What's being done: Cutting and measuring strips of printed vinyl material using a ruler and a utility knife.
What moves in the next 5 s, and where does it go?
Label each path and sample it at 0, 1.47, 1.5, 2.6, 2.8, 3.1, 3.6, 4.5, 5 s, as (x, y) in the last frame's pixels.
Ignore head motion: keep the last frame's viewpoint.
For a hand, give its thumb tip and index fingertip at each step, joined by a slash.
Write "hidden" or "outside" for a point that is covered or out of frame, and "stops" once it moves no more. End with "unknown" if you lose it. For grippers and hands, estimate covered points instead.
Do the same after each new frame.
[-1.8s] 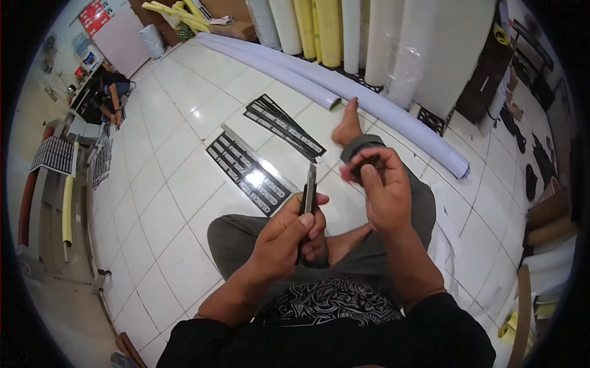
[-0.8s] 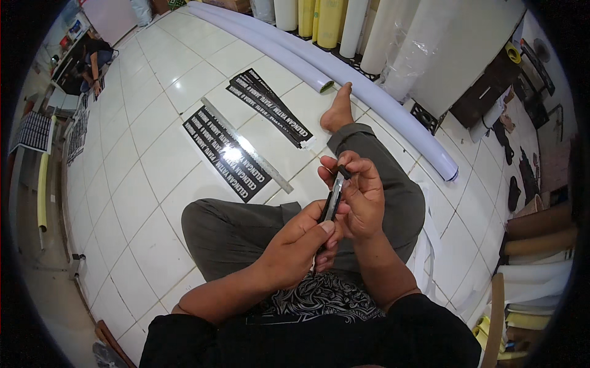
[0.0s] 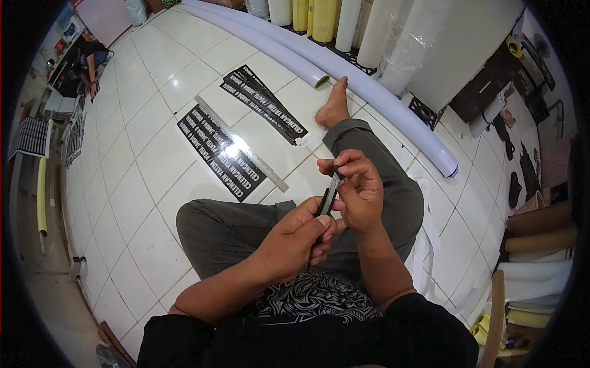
black utility knife: (327, 202) (329, 214) (330, 214) (281, 162) (282, 161) (288, 166) (288, 157) (285, 176) (277, 189)
small black knife end cap: (338, 171) (478, 130) (484, 134) (313, 200) (314, 198) (309, 199) hidden hidden hidden
left hand: (328, 217)/(342, 206) (331, 218)/(346, 204) (331, 219)/(345, 205) (267, 143)/(277, 137) (270, 142)/(279, 137) (275, 144)/(284, 138) (290, 156)/(295, 150) (223, 137)/(214, 128) (223, 133)/(210, 125)
right hand: (335, 178)/(340, 173) (477, 131)/(483, 128) (481, 134)/(487, 131) (303, 210)/(310, 197) (303, 208)/(310, 194) (305, 209)/(310, 191) (305, 197)/(306, 170) (286, 183)/(290, 173) (282, 196)/(279, 182)

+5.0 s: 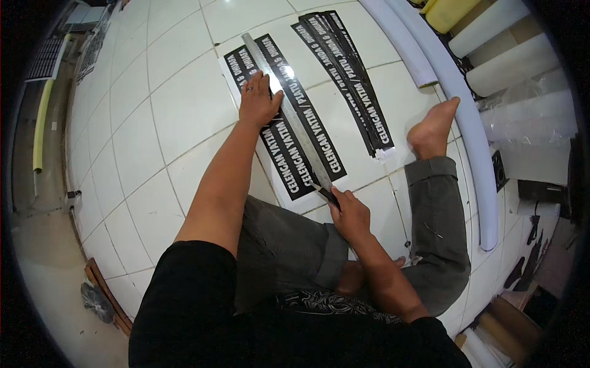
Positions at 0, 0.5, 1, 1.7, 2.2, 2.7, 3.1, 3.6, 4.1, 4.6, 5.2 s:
black utility knife: (329, 197) (336, 197) (337, 195) (336, 196) (336, 196) (353, 197) (340, 192) (343, 189) (348, 194) (337, 155) (298, 175)
long steel ruler: (291, 115) (295, 114) (296, 114) (300, 122) (299, 121) (303, 129) (303, 125) (301, 122) (311, 119) (301, 123) (257, 130)
black printed vinyl sheet: (283, 123) (283, 123) (283, 123) (283, 123) (283, 123) (283, 123) (283, 123) (283, 123) (299, 126) (288, 129) (259, 137)
left hand: (280, 92)/(265, 75) (281, 93)/(271, 76) (281, 92)/(271, 75) (280, 89)/(270, 72) (280, 90)/(270, 72) (282, 91)/(272, 73) (278, 84)/(269, 67) (280, 83)/(263, 67) (289, 92)/(274, 70) (279, 107)/(274, 90) (273, 98)/(245, 88)
right hand: (332, 207)/(335, 189) (335, 205)/(339, 189) (335, 204)/(340, 189) (335, 204)/(340, 190) (336, 204)/(340, 191) (351, 206)/(353, 191) (340, 200)/(344, 188) (336, 203)/(347, 194) (349, 209)/(355, 204) (337, 166)/(344, 160) (300, 179)/(303, 169)

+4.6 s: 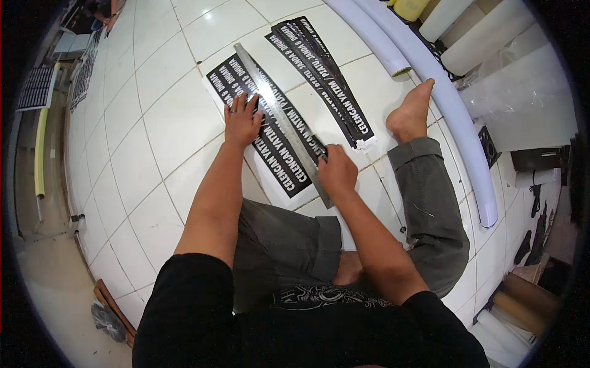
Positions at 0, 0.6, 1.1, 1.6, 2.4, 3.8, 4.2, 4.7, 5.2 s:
black utility knife: (320, 149) (283, 171) (292, 159) (315, 182) (319, 194) (323, 201) stops
long steel ruler: (285, 125) (244, 136) (251, 138) (278, 130) (278, 120) (283, 126) (285, 129) (285, 134) (286, 134)
black printed vinyl sheet: (268, 129) (242, 140) (249, 139) (272, 129) stops
left hand: (260, 112)/(254, 97) (253, 104)/(227, 98) (263, 112)/(232, 98) (267, 99)/(256, 83) (264, 100)/(256, 85) stops
right hand: (320, 159)/(327, 153) (286, 175)/(287, 165) (299, 163)/(295, 144) (312, 191)/(318, 174) (318, 202)/(320, 185) (323, 210)/(324, 193) stops

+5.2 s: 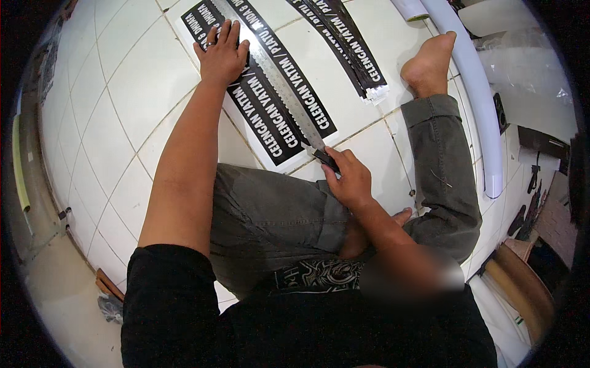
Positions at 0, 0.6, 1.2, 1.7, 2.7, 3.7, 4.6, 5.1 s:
black utility knife: (325, 159) (327, 162) (326, 160) (323, 158) (249, 6) (230, 1) (236, 7) (258, 30)
long steel ruler: (276, 80) (272, 72) (269, 68) (272, 71) (268, 66) stops
right hand: (325, 168)/(329, 149) (327, 168)/(328, 149) (329, 169)/(327, 150) (327, 168)/(326, 150) (252, 10)/outside (234, 1)/outside (238, 5)/outside (261, 36)/(261, 22)

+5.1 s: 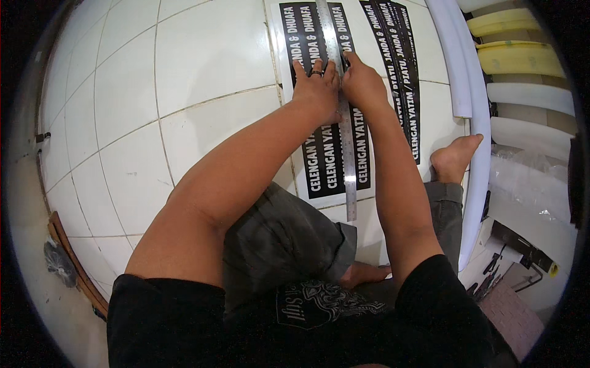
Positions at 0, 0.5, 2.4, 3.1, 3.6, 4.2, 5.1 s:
black utility knife: (345, 64) (354, 108) (366, 166) (422, 150) (375, 172) (349, 185) (342, 193)
black printed vinyl sheet: (326, 101) (326, 101) (326, 101) (326, 101) (324, 108) (333, 109) (342, 119)
black printed vinyl strip: hidden hidden (371, 99) (431, 90) (421, 102) stops
left hand: (341, 118)/(336, 70) (338, 117)/(333, 68) (355, 117)/(331, 100) (404, 23)/(397, 19) (307, 103)/(308, 69) (319, 90)/(311, 52) (321, 69)/(316, 45)
right hand: (346, 72)/(349, 57) (358, 116)/(357, 99) (360, 173)/(371, 163) (405, 161)/(413, 149) (366, 182)/(374, 176) (344, 199)/(357, 191) (339, 201)/(347, 191)

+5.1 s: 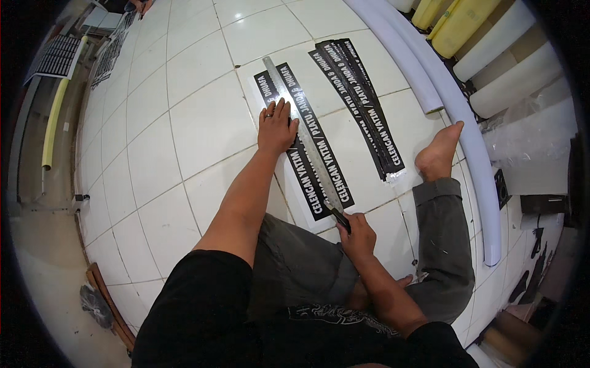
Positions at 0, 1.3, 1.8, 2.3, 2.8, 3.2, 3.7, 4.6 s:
long steel ruler: (307, 141) (311, 151) (311, 152) (311, 152) (310, 150) stops

